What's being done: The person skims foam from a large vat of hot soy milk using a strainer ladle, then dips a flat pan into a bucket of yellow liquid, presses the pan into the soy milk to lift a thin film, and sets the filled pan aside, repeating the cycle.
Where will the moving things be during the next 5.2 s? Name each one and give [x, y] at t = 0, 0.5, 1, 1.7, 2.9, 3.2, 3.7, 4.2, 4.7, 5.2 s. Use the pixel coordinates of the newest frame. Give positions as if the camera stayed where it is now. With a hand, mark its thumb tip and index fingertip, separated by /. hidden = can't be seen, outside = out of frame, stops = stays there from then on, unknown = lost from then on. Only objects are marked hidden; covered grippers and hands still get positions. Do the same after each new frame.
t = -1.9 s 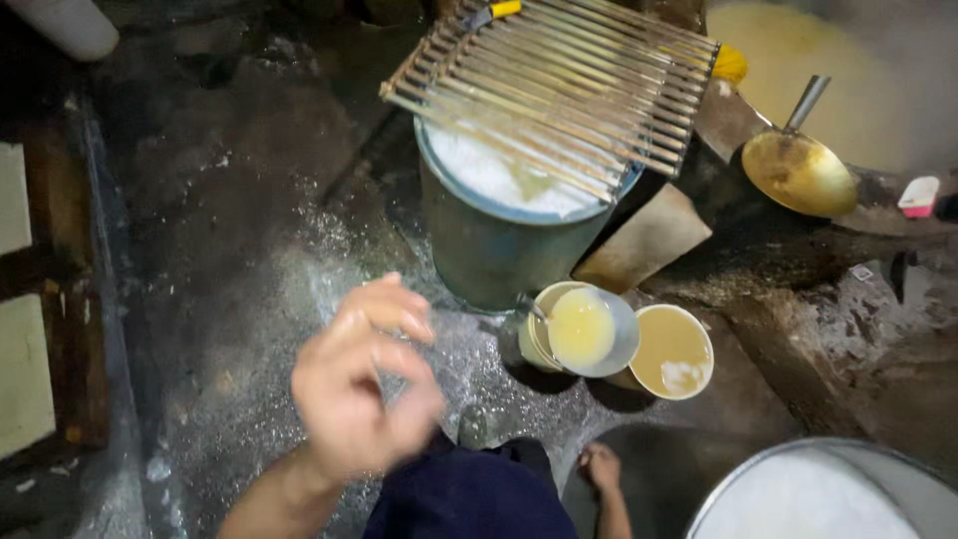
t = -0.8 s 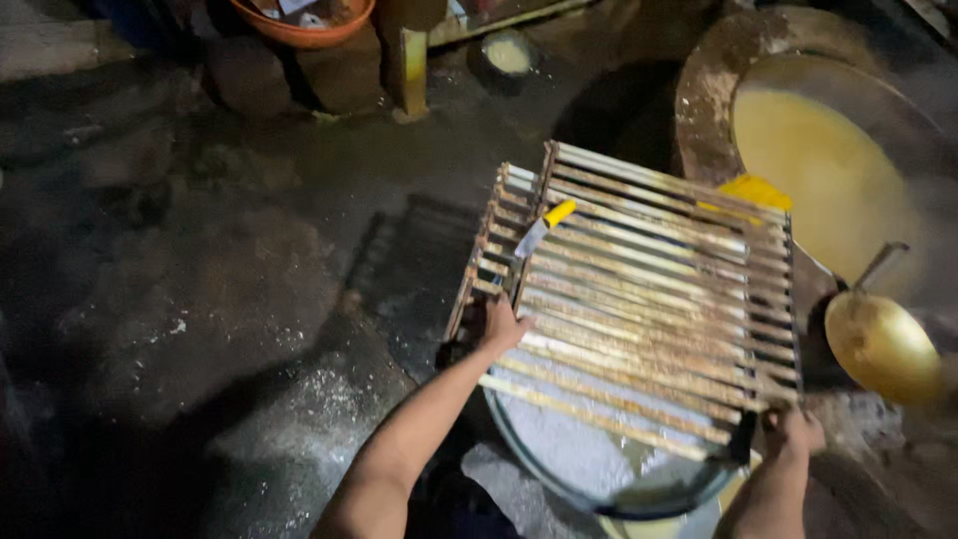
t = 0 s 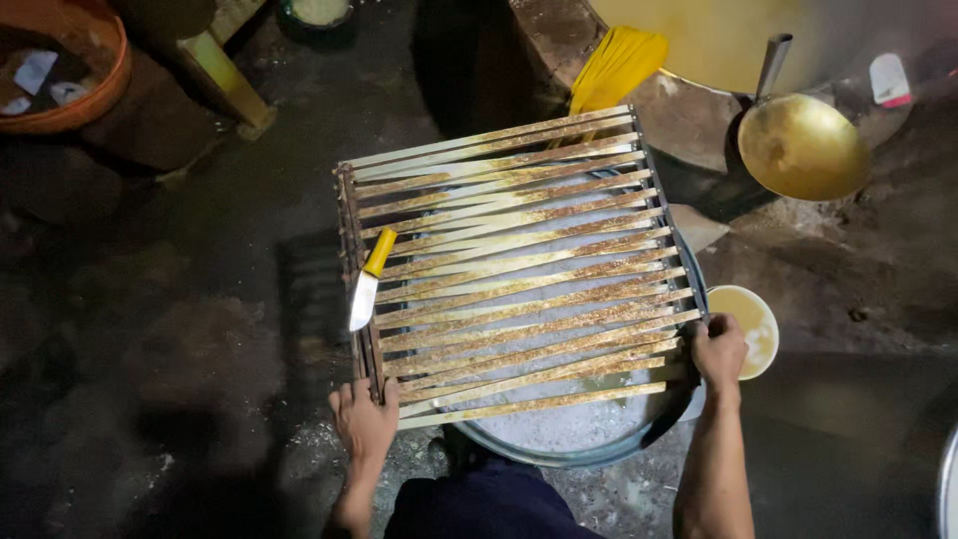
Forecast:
stacked metal slatted grates: [516, 266] [512, 262] [415, 155] outside outside outside outside hidden hidden hidden
yellow-handled knife: [371, 275] [359, 260] [239, 123] outside outside outside outside hidden hidden hidden
left hand: [390, 384]/[370, 384] [396, 356]/[380, 357] [320, 250]/[310, 251] [163, 55]/[155, 62] outside outside [239, 45]/[266, 48] [234, 137]/[240, 134] [125, 190]/[140, 281] outside
right hand: [700, 319]/[709, 317] [711, 307]/[714, 325] [624, 194]/[628, 216] [489, 29]/[506, 41] outside outside [343, 137]/[359, 151] [241, 277]/[245, 288] [233, 364]/[234, 361] [289, 515]/[289, 505]

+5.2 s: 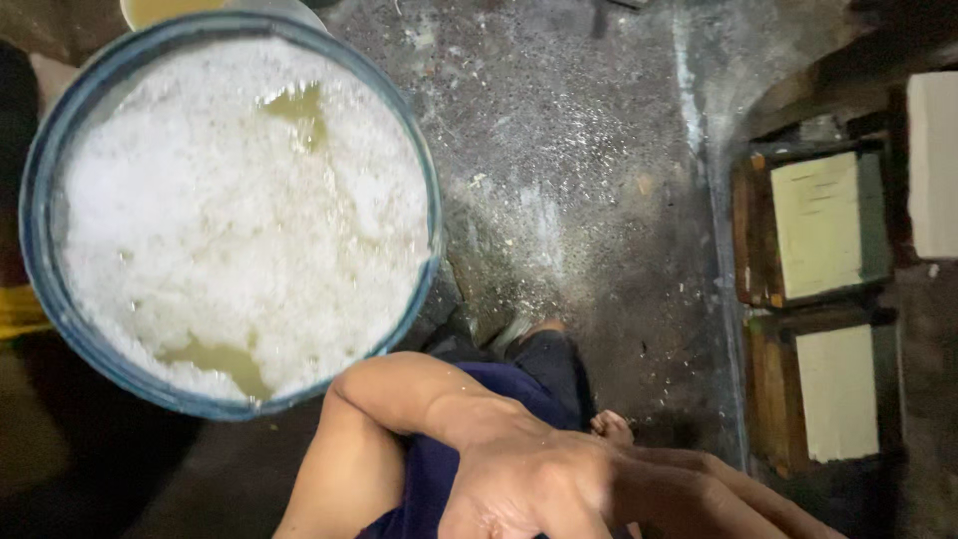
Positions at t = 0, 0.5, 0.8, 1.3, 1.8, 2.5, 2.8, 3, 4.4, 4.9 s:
wide steel pan ladle with handle: [277, 7] [277, 7] [277, 7] [277, 7] [277, 7] [258, 55] [251, 15] outside [296, 229] [202, 46]
left hand: [509, 533]/outside outside outside outside [346, 29]/[328, 50] [368, 49]/[363, 69] [331, 29]/[326, 61] [318, 19]/[305, 54] [370, 146]/[386, 190] [371, 190]/[390, 232]
right hand: [584, 380]/[578, 383] [637, 224]/[634, 235] [652, 58]/[652, 73] outside [347, 73]/[355, 77] [319, 80]/[326, 76] [290, 13]/[303, 8] outside [304, 95]/[300, 91] outside

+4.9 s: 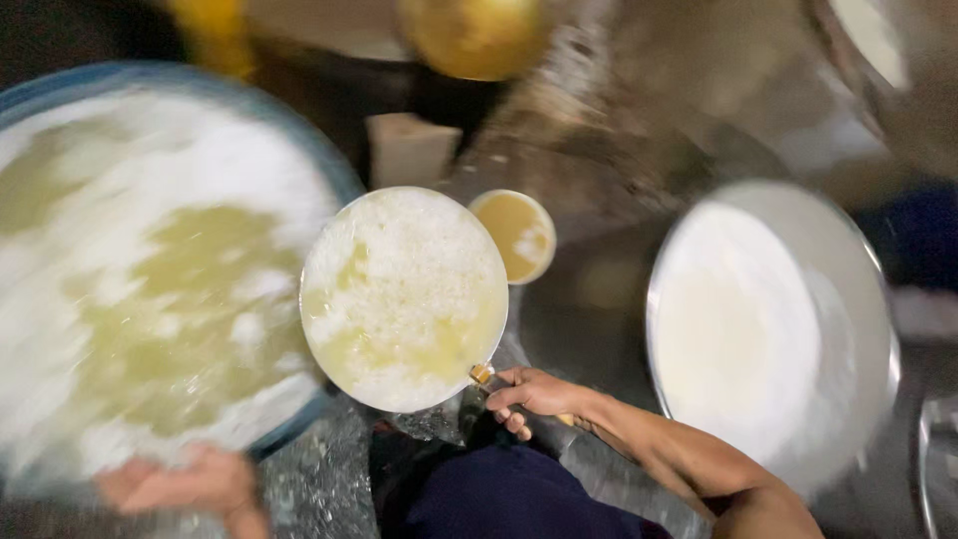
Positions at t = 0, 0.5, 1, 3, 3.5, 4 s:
wide steel pan ladle with handle: [404, 299] [708, 318] [473, 138] [724, 339] [568, 151] [231, 178]
right hand: [491, 405]/[499, 402] [660, 393]/[662, 400] [521, 297]/[519, 297] [671, 384]/[674, 394] [562, 304]/[562, 302] [296, 260]/[303, 254]

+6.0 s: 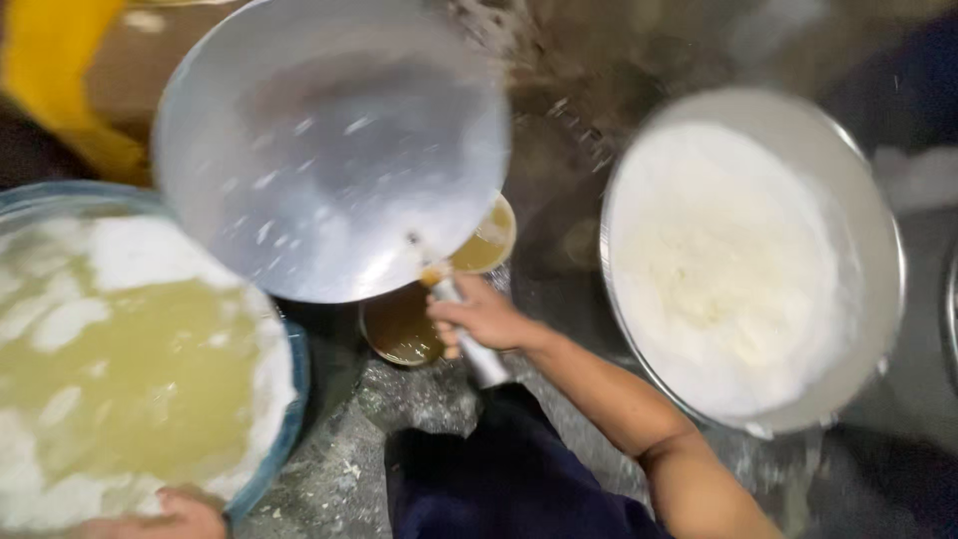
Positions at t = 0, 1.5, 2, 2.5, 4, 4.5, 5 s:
wide steel pan ladle with handle: [332, 147] [414, 265] [714, 222] [271, 136] [416, 256] [719, 226] [334, 130]
right hand: [435, 309]/[430, 296] [478, 374]/[487, 379] [638, 306]/[641, 310] [389, 298]/[383, 284] [478, 364]/[482, 365] [652, 303]/[652, 309] [427, 291]/[429, 283]

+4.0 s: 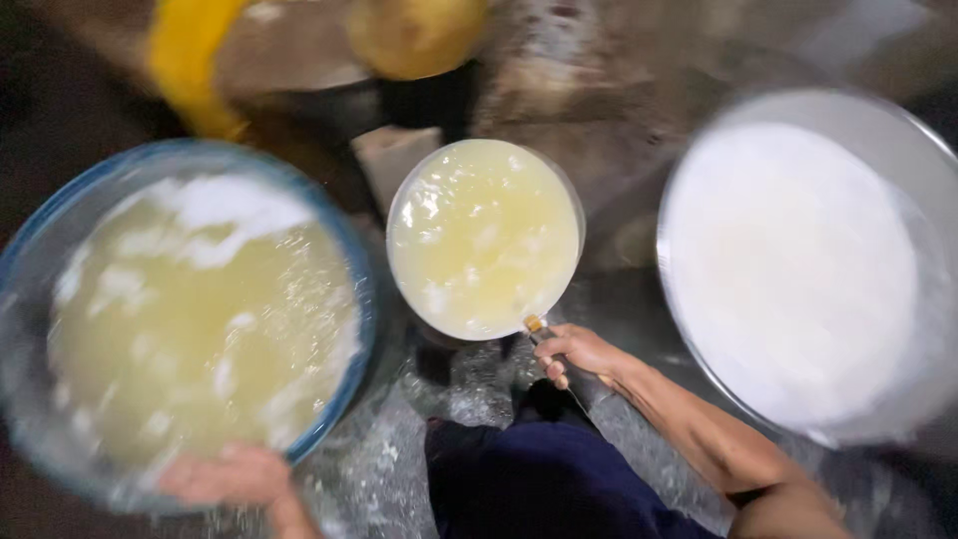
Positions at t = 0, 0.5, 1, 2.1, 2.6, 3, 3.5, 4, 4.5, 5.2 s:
wide steel pan ladle with handle: [485, 240] [802, 231] [428, 109] [254, 323] [619, 251] [877, 195] [705, 196] outside [940, 218] [769, 154]
right hand: [538, 350]/[541, 351] [721, 308]/[720, 313] [499, 268]/[501, 262] [370, 384]/[374, 381] [626, 363]/[633, 373] [792, 283]/[788, 295] [676, 319]/[673, 326] [849, 325]/[866, 327] [875, 283]/[904, 282] [783, 211]/[783, 215]

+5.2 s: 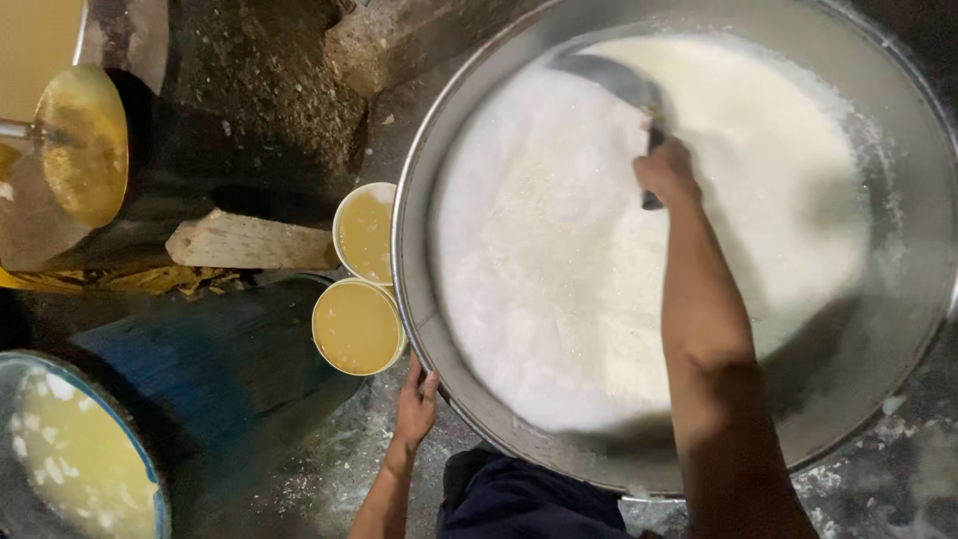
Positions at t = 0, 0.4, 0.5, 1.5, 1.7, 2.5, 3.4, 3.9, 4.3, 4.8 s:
wide steel pan ladle with handle: [606, 79] [540, 123] [531, 136] [657, 282] [692, 322] [574, 175] [650, 111] [746, 153] [803, 217] [786, 329]
left hand: [435, 369]/[419, 340] [434, 369]/[417, 340] [434, 364]/[417, 334] [460, 342]/[447, 322] [465, 340]/[449, 317] [444, 350]/[407, 297] [441, 308]/[392, 278] [444, 306]/[396, 276] [448, 303]/[401, 274] [453, 307]/[404, 276]
right hand: [641, 161]/[654, 158] [552, 161]/[559, 159] [540, 173]/[547, 169] [641, 329]/[665, 321] [678, 377]/[707, 369] [632, 293]/[655, 275] [686, 155]/[699, 149] [729, 230]/[775, 219] [753, 302]/[792, 305] [716, 367]/[729, 374]

